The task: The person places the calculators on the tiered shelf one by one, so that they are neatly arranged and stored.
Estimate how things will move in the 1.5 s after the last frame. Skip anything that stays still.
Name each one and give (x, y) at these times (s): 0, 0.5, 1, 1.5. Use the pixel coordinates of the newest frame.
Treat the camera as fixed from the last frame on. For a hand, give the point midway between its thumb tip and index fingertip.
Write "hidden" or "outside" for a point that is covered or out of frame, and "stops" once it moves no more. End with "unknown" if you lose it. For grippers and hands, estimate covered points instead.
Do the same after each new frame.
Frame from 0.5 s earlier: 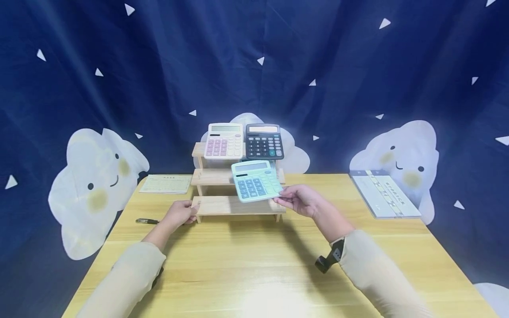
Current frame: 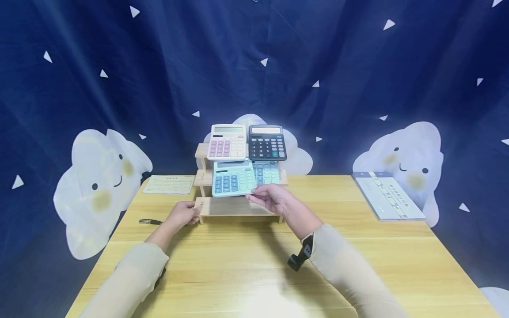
light blue calculator: (233, 178) (221, 179) stops
right hand: (252, 192) (235, 193) (231, 195) (230, 190)

